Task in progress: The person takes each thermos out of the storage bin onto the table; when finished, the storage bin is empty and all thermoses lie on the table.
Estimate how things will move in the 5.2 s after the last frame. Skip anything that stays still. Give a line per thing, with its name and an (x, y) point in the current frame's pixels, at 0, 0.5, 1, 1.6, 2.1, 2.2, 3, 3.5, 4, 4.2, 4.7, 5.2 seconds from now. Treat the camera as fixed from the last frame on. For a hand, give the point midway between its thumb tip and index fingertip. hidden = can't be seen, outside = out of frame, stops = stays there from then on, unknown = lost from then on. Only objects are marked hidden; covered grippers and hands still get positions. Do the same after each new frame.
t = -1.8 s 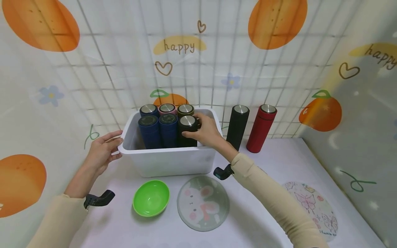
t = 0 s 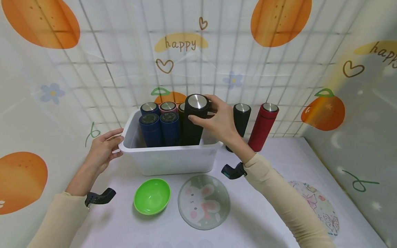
black thermos with steel cap: (194, 122) (199, 117) (206, 110) (216, 106) (227, 102) (230, 101) (254, 106) (264, 113) (274, 122) (277, 126) (284, 131) (291, 134)
right hand: (193, 108) (199, 102) (210, 94) (221, 91) (235, 87) (239, 86) (265, 89) (276, 98) (285, 106) (288, 110) (295, 115) (301, 118)

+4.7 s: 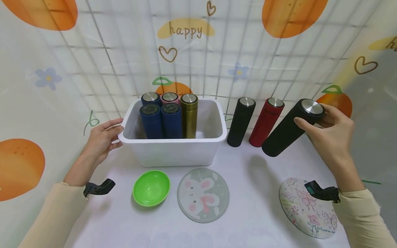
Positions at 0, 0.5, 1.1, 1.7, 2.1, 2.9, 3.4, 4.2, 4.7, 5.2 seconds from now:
black thermos with steel cap: (291, 128) (299, 131) (302, 128) (298, 123) (295, 123) (291, 123) (290, 123) (295, 125) stops
right hand: (304, 112) (309, 115) (310, 111) (306, 105) (303, 106) (300, 107) (300, 106) (314, 100) (303, 95) (277, 99)

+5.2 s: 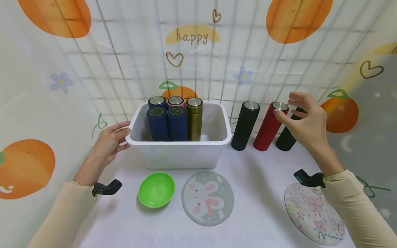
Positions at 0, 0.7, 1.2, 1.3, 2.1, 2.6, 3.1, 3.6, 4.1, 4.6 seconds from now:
right hand: (282, 102) (249, 106) (235, 102) (233, 102) (213, 103) (204, 102) (197, 104) (196, 104) (195, 99) (191, 105)

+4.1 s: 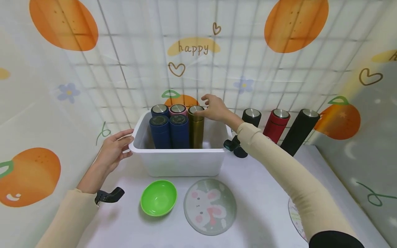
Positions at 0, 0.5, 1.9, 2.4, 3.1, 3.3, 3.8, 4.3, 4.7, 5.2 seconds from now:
gold thermos: (196, 128) (196, 128) (197, 123) (202, 112) (214, 94) (217, 91) (226, 87) (241, 88) (251, 93) (277, 102)
right hand: (196, 106) (192, 112) (193, 108) (199, 95) (217, 76) (222, 71) (233, 66) (250, 65) (263, 69) (291, 80)

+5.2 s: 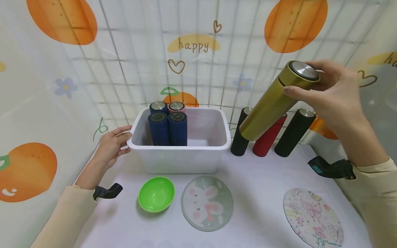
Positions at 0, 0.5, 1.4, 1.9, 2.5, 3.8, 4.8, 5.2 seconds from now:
gold thermos: (277, 101) (297, 116) (324, 131) (326, 134) (324, 136) (315, 136) stops
right hand: (291, 80) (310, 94) (337, 113) (340, 116) (338, 119) (327, 119) stops

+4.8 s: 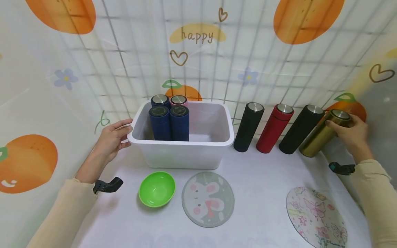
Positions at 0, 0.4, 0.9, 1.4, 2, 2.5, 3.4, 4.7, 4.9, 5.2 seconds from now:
right hand: (333, 117) (335, 116) (345, 113) (326, 100) (272, 110) (241, 115) (205, 117) (180, 115) stops

